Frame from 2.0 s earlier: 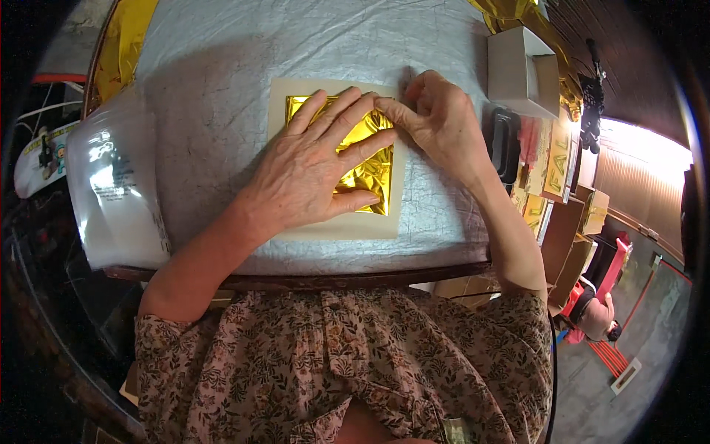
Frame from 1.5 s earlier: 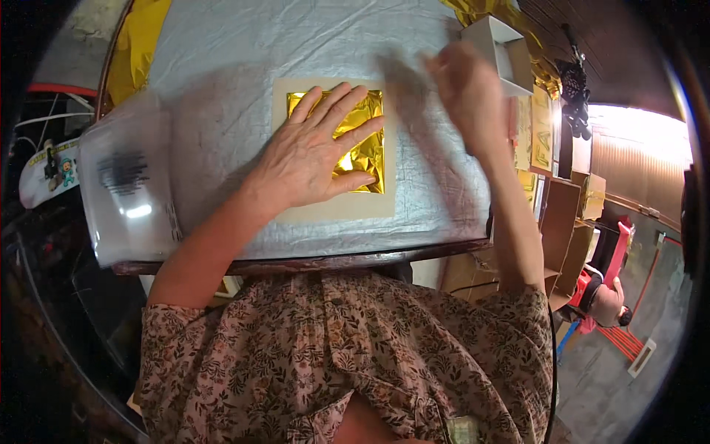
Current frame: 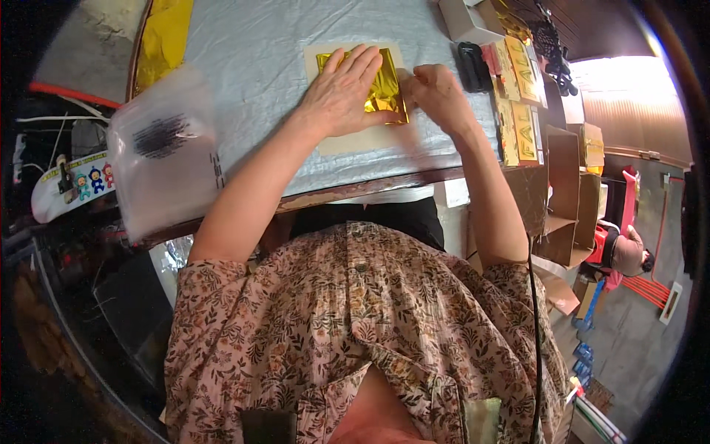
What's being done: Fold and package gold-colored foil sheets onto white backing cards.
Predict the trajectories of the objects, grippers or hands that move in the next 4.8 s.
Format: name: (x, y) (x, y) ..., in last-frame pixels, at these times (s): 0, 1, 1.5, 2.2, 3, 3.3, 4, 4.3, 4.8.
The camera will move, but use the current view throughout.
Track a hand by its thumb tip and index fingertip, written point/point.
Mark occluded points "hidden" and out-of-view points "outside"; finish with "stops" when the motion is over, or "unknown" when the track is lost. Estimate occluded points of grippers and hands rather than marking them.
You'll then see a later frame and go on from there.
white backing card with folded gold foil: (362, 89) (362, 89) (362, 90) (408, 82) (470, 121) (445, 135) (465, 161) (472, 166) (481, 163)
left hand: (394, 118)/(376, 53) (396, 120)/(378, 56) (396, 120)/(376, 55) (341, 57)/(353, 62) (434, 106)/(433, 120) (391, 130)/(390, 134) (436, 25)/(430, 18) (467, 8)/(464, 5) outside
right hand: (405, 80)/(409, 85) (386, 54)/(411, 72) (398, 88)/(400, 98) (439, 93)/(436, 101) (485, 125)/(476, 124) (472, 137)/(468, 147) (483, 177)/(477, 175) (488, 180)/(483, 178) (495, 176)/(491, 179)

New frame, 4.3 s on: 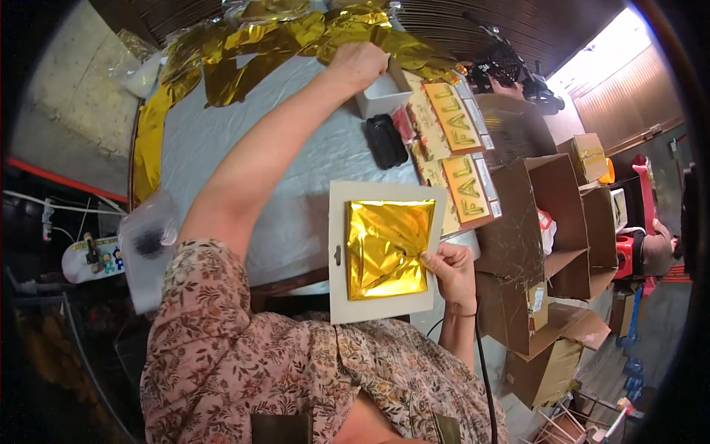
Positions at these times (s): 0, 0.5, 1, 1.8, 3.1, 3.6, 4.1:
white backing card with folded gold foil: (386, 249) (393, 245) (382, 246) (391, 231) (383, 193) (376, 198) (379, 201)
clear plastic bag with printed warning: (150, 250) (150, 250) (150, 250) (150, 250) (160, 252) (181, 234) (229, 224)
left hand: (377, 73)/(375, 70) (373, 65)/(370, 62) (389, 183)/(388, 173) (249, 264)/(253, 252) (161, 258)/(161, 258) (206, 196)/(202, 197) (260, 221)/(246, 207)
right hand: (423, 254)/(419, 254) (430, 249)/(427, 252) (422, 247)/(420, 248) (429, 242)/(423, 242) (429, 212)/(424, 212) (418, 208)/(412, 211) (419, 209)/(416, 218)

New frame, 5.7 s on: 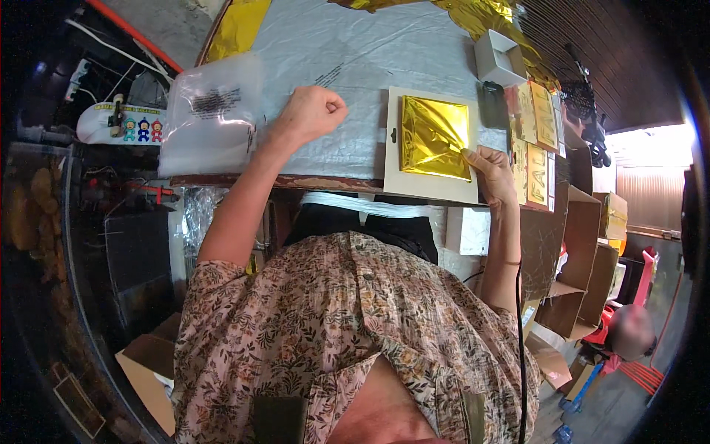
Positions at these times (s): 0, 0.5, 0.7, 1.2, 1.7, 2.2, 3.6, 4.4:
white backing card with folded gold foil: (433, 140) (424, 140) (423, 132) (422, 123) (419, 122) (418, 115) (391, 94) (380, 98)
clear plastic bag with printed warning: (322, 105) (320, 108) (322, 110) (328, 113) (327, 113) (336, 115) (340, 89) (346, 99)
left hand: (344, 112)/(339, 108) (346, 117)/(342, 116) (356, 126)/(349, 125) (368, 132)/(358, 128) (371, 128)/(362, 127) (371, 128)/(364, 126) (316, 83)/(351, 70) (373, 97)/(392, 95)
right hand: (465, 150)/(465, 160) (456, 146)/(457, 156) (455, 144)/(454, 150) (454, 132)/(455, 143) (450, 132)/(454, 148) (449, 123)/(450, 135) (431, 113)/(431, 128) (416, 124)/(420, 125)

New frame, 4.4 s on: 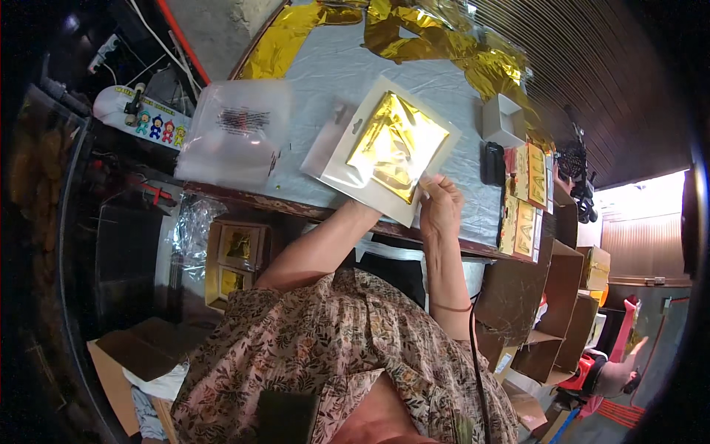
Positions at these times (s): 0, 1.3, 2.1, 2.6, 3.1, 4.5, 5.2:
white backing card with folded gold foil: (395, 147) (424, 166) (410, 169) (400, 179) (395, 182) (387, 166) (387, 166)
clear plastic bag with printed warning: (372, 144) (417, 165) (410, 169) (400, 179) (394, 182) (387, 165) (387, 165)
left hand: (389, 145)/(406, 145) (377, 159)/(389, 128) (374, 169)/(365, 109) (366, 157)/(361, 117) (411, 127)/(408, 135) (373, 120)/(356, 92) (375, 181)/(375, 132)
right hand: (424, 174)/(427, 175) (458, 192)/(458, 189) (444, 192)/(447, 189) (440, 186)/(447, 183) (456, 162)/(452, 152) (439, 138)/(445, 136) (393, 171)/(412, 139)

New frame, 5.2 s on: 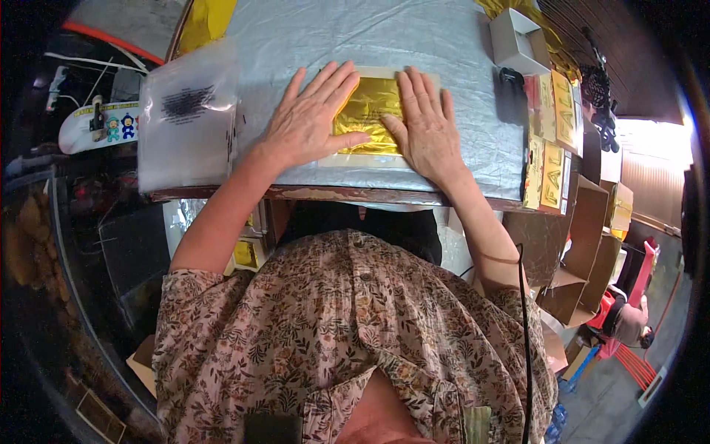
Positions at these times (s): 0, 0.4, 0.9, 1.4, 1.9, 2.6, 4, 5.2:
white backing card with folded gold foil: (368, 115) (368, 115) (375, 119) (391, 129) (393, 128) (394, 106) (386, 112) (384, 113)
clear plastic bag with printed warning: (368, 115) (368, 115) (375, 114) (391, 125) (393, 123) (394, 104) (387, 114) (383, 111)
thin adhesive liner strip: hidden hidden (373, 45) (374, 59) (378, 52) (492, 35) (516, 140) hidden
left hand: (363, 133)/(353, 73) (343, 68)/(322, 58) (350, 55)/(343, 52) (359, 52)/(371, 58) (364, 56)/(372, 58) (347, 42)/(364, 42) (351, 67)/(358, 62) (344, 62)/(349, 54)
right hand: (385, 117)/(403, 73) (389, 118)/(415, 75) (397, 119)/(423, 78) (383, 71)/(379, 51) (379, 57)/(378, 46) (522, 31)/(510, 30) (511, 132)/(508, 108) (425, 81)/(428, 53)

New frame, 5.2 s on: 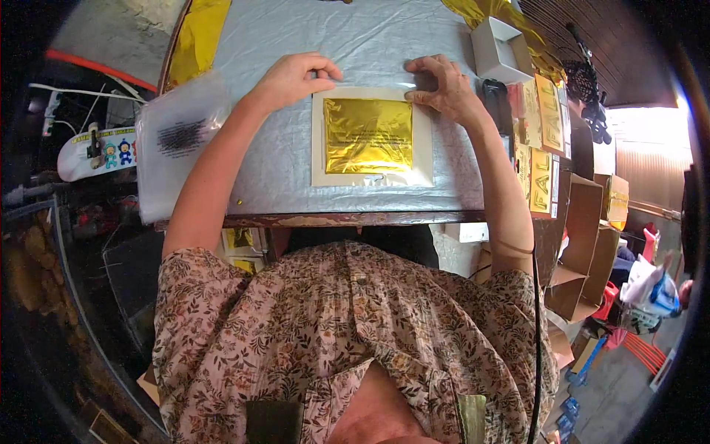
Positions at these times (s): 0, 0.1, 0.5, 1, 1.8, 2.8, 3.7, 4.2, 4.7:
white backing card with folded gold foil: (369, 137) (369, 137) (369, 137) (369, 137) (369, 137) (369, 137) (330, 167) (204, 282) (247, 266)
clear plastic bag with printed warning: (369, 134) (369, 133) (370, 136) (371, 139) (370, 139) (370, 139) (330, 170) (204, 282) (247, 266)
left hand: (330, 87)/(334, 78) (330, 85)/(333, 79) (329, 88)/(334, 85) (322, 110)/(335, 93) (321, 106)/(328, 91) (323, 86)/(316, 80) (233, 138)/(251, 136) (217, 306)/(223, 302) (262, 271)/(258, 271)
right hand: (410, 99)/(411, 69) (410, 99)/(410, 73) (413, 98)/(413, 90) (423, 110)/(413, 91) (397, 114)/(413, 82) (391, 119)/(417, 83) (417, 88)/(394, 78) (572, 130)/(549, 109) (515, 211)/(505, 201)

